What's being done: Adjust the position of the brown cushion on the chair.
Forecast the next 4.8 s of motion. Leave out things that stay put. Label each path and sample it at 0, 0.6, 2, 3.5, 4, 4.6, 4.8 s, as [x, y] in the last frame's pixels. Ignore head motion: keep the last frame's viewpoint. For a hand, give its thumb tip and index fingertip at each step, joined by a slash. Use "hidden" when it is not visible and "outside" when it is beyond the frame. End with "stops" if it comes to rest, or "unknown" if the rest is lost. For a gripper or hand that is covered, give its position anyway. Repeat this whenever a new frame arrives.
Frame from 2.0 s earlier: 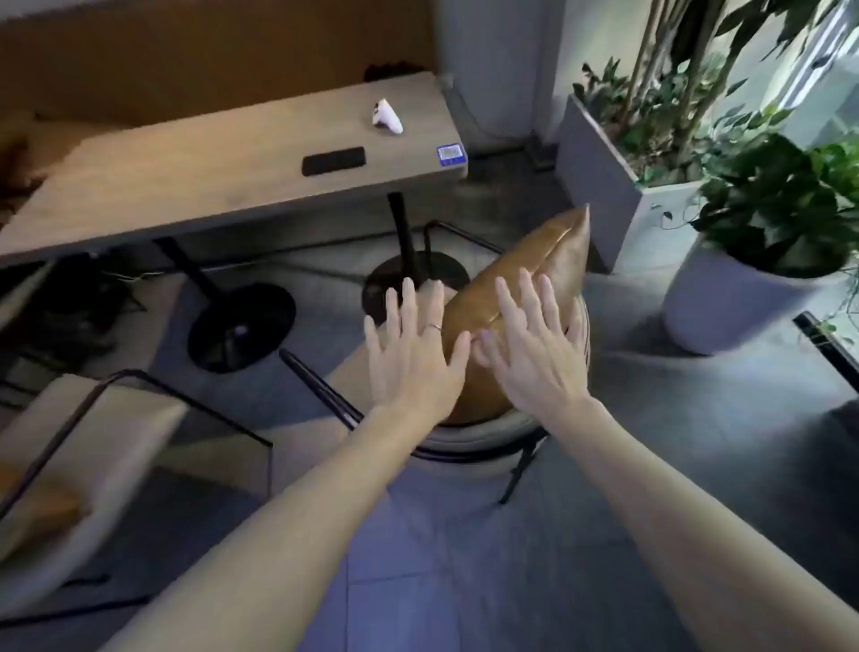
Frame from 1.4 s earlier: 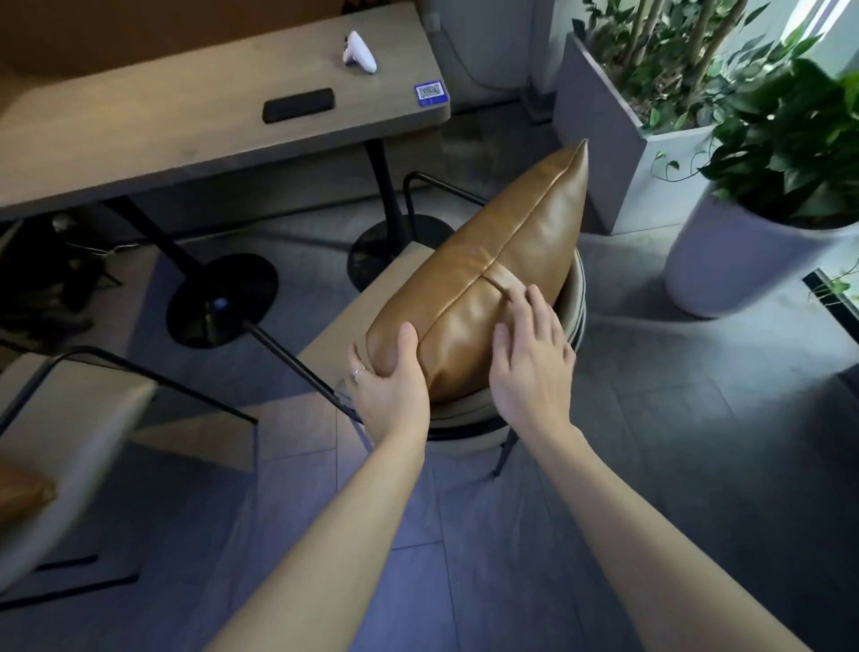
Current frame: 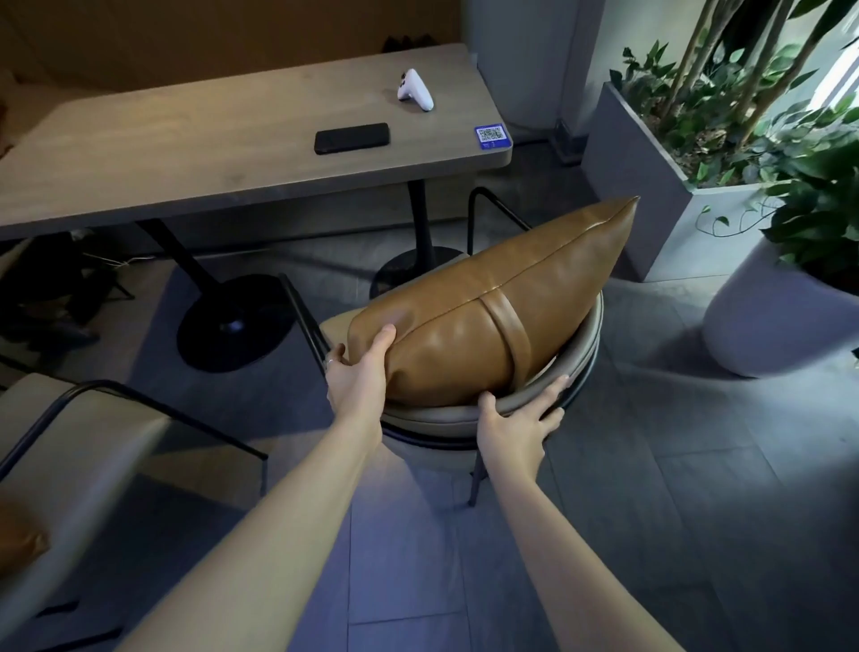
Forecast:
brown leather cushion: [486, 307] [422, 279] [393, 258] stops
beige chair with black metal frame: [450, 376] [400, 344] [403, 326] [415, 322] stops
left hand: [394, 319]/[346, 341] [324, 259]/[291, 276] [345, 230]/[297, 163] [512, 244]/[498, 196] [517, 241]/[501, 192] [519, 259]/[504, 194] [517, 255]/[503, 192]
right hand: [490, 394]/[567, 375] [386, 375]/[467, 351] [446, 336]/[488, 343] [471, 303]/[528, 300] [473, 305]/[523, 300] [483, 304]/[542, 293] [480, 304]/[543, 288]

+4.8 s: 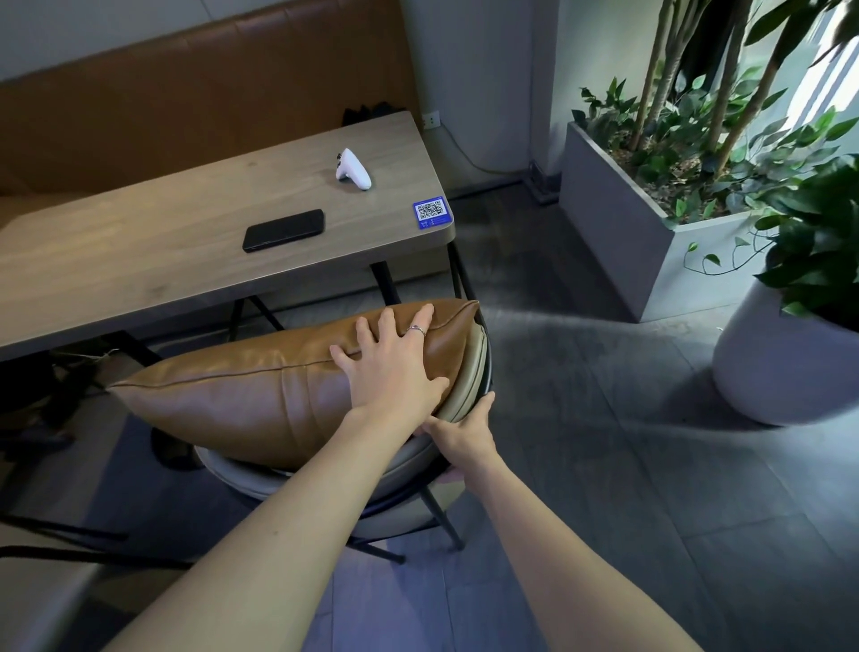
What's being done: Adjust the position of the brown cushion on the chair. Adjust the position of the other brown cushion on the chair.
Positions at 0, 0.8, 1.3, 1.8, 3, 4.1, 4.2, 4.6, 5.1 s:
brown leather cushion: [298, 384] [298, 387] [293, 391] [297, 388] [304, 437] stops
beige chair with black metal frame: [354, 452] [354, 452] [353, 454] [362, 453] [344, 432] stops
left hand: [449, 369]/[422, 297] [453, 370]/[424, 297] [452, 373]/[423, 300] [428, 380]/[422, 310] unknown
right hand: [415, 428]/[497, 389] [417, 430]/[497, 389] [414, 432]/[498, 393] [437, 436]/[460, 430] unknown

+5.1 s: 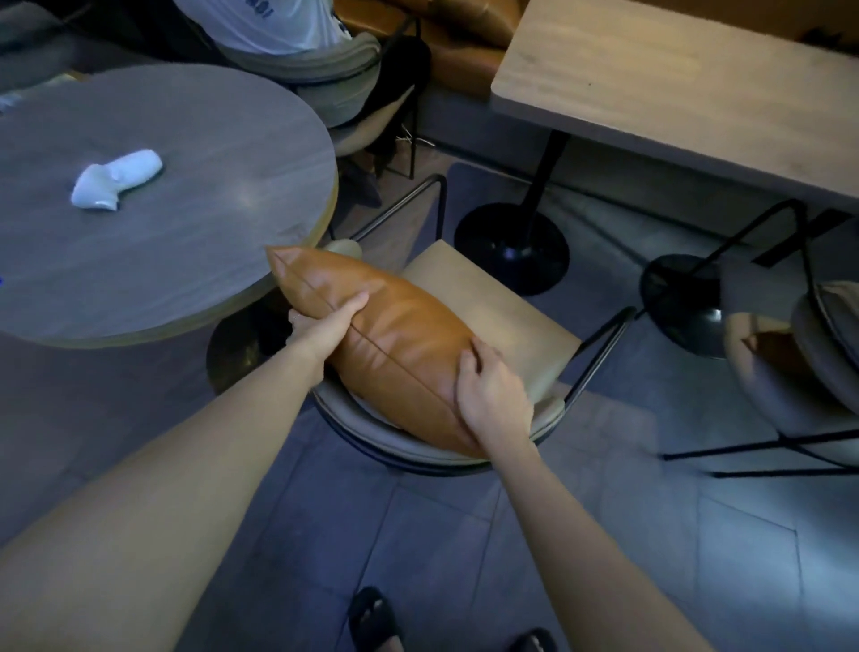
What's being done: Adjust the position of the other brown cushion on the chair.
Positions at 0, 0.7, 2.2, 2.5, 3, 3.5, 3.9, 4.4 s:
orange-brown leather cushion: [383, 347] [394, 346] [506, 269] [503, 269] [533, 265] [565, 260] [580, 266] [579, 262]
beige chair with black metal frame: [450, 363] [453, 361] [506, 312] [505, 310] [516, 305] [532, 303] [547, 308] [548, 303]
left hand: [368, 291]/[295, 313] [368, 294]/[300, 309] [495, 207]/[419, 243] [492, 217]/[418, 242] [502, 201]/[455, 227] [518, 204]/[475, 229] [512, 211]/[481, 232] [510, 208]/[479, 227]
right hand: [470, 350]/[472, 336] [506, 416]/[516, 415] [623, 294]/[634, 299] [533, 308]/[579, 337] [532, 299]/[589, 326] [499, 309]/[518, 299] [477, 309]/[498, 291] [476, 278]/[496, 275]

